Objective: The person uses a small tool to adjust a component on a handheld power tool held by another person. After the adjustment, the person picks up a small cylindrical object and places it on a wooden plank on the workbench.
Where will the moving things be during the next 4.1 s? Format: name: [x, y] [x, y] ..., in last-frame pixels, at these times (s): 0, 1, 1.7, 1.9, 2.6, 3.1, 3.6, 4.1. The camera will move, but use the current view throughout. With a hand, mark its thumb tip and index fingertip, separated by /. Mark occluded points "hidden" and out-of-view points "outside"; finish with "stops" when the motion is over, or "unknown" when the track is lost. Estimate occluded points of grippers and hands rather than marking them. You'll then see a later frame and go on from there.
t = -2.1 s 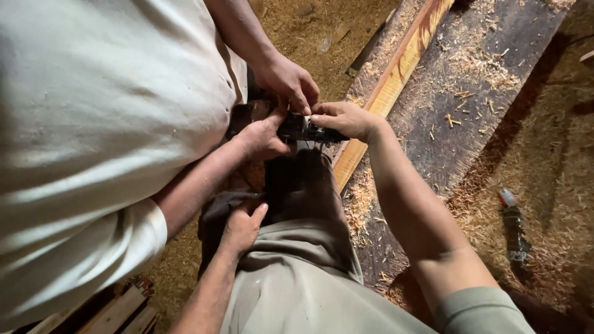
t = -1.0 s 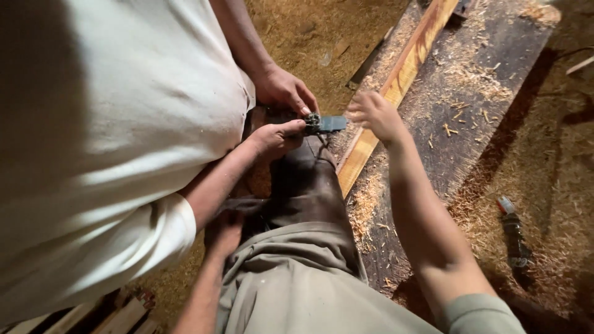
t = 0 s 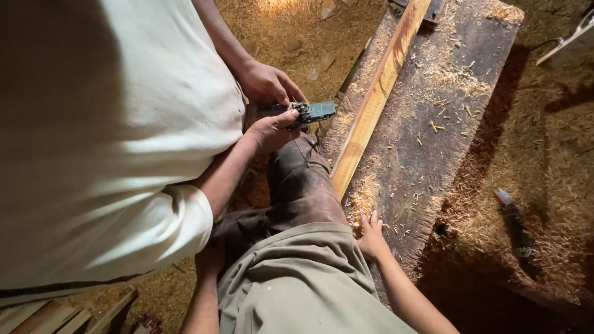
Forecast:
left hand: [222, 238]/[214, 236] [223, 240]/[222, 243] [222, 241]/[222, 242] [222, 240]/[223, 243] [286, 215]/[281, 229] [321, 123]/[321, 118] [305, 111]/[308, 108] [299, 109]/[313, 110]
right hand: [343, 238]/[363, 215] [343, 238]/[364, 216] [344, 238]/[364, 216] [342, 238]/[364, 215] [371, 181]/[365, 187] [343, 102]/[344, 99] [341, 95]/[340, 93] [348, 163]/[351, 162]

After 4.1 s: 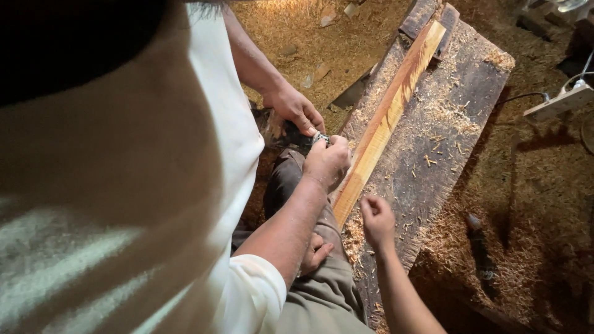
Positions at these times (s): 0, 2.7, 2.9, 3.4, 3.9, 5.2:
cigarette: hidden hidden hidden [392, 208] [360, 212] [361, 215]
left hand: [312, 140]/[326, 142] [145, 59]/[142, 45] [184, 200]/[184, 192] [198, 299]/[202, 290] [203, 298]/[205, 294] [204, 295]/[206, 289]

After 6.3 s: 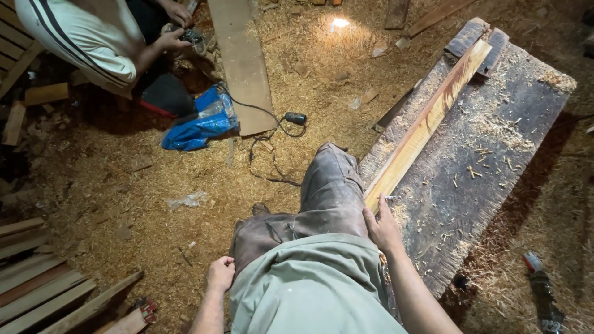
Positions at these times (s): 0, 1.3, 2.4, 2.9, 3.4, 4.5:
cigarette: [387, 198] [378, 142] hidden hidden [308, 40] [237, 111]
small dark cylindrical part: hidden hidden hidden [488, 68] hidden [302, 18]
left hand: [232, 265]/[234, 261] [247, 196]/[247, 209] unknown
right hand: [365, 208]/[382, 194] [363, 154]/[366, 143] [491, 67]/[492, 65] [484, 69]/[489, 66] [509, 1]/outside [302, 24]/[303, 17]

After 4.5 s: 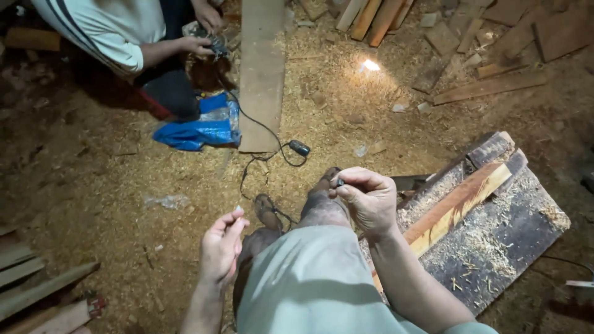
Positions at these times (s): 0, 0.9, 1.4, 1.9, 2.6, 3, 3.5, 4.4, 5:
cigarette: [238, 212] [295, 204] [295, 225] [295, 213] [291, 216] [288, 216] [275, 223] [229, 240] outside
small dark cylindrical part: [338, 183] [323, 219] [313, 242] [309, 240] [308, 241] [305, 240] hidden hidden hidden
left hand: [242, 221]/[241, 213] [320, 232]/[305, 199] [317, 251]/[313, 236] [310, 239]/[300, 218] [309, 242]/[301, 225] [311, 243]/[302, 224] [291, 243]/[285, 228] [226, 236]/[218, 220] outside
right hand: [336, 192]/[339, 180] [314, 232]/[310, 231] [316, 236]/[314, 238] [319, 236]/[308, 246] [310, 239]/[308, 248] [309, 236]/[307, 242] [301, 242]/[304, 249] [301, 237]/[302, 244] [305, 235]/[309, 241]

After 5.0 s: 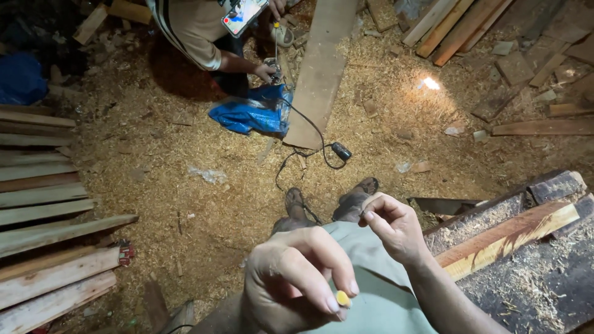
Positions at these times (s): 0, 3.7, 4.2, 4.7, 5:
right hand: [365, 212]/[367, 219] [566, 224]/[565, 225] [555, 250]/[550, 254] [423, 240]/[417, 227] [363, 255]/[347, 239]

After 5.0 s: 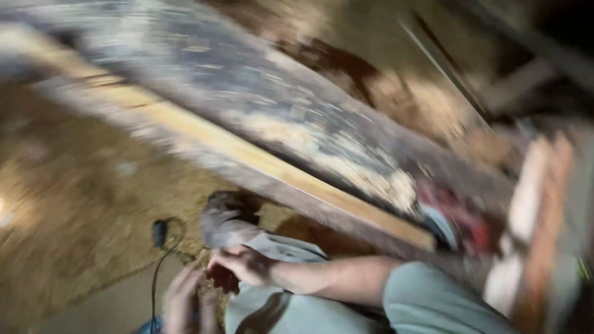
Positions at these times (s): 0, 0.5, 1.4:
left hand: [208, 290]/[202, 270] [227, 289]/[224, 279] outside
right hand: [213, 251]/[209, 276] [434, 200]/[436, 210] [405, 228]/[403, 222]

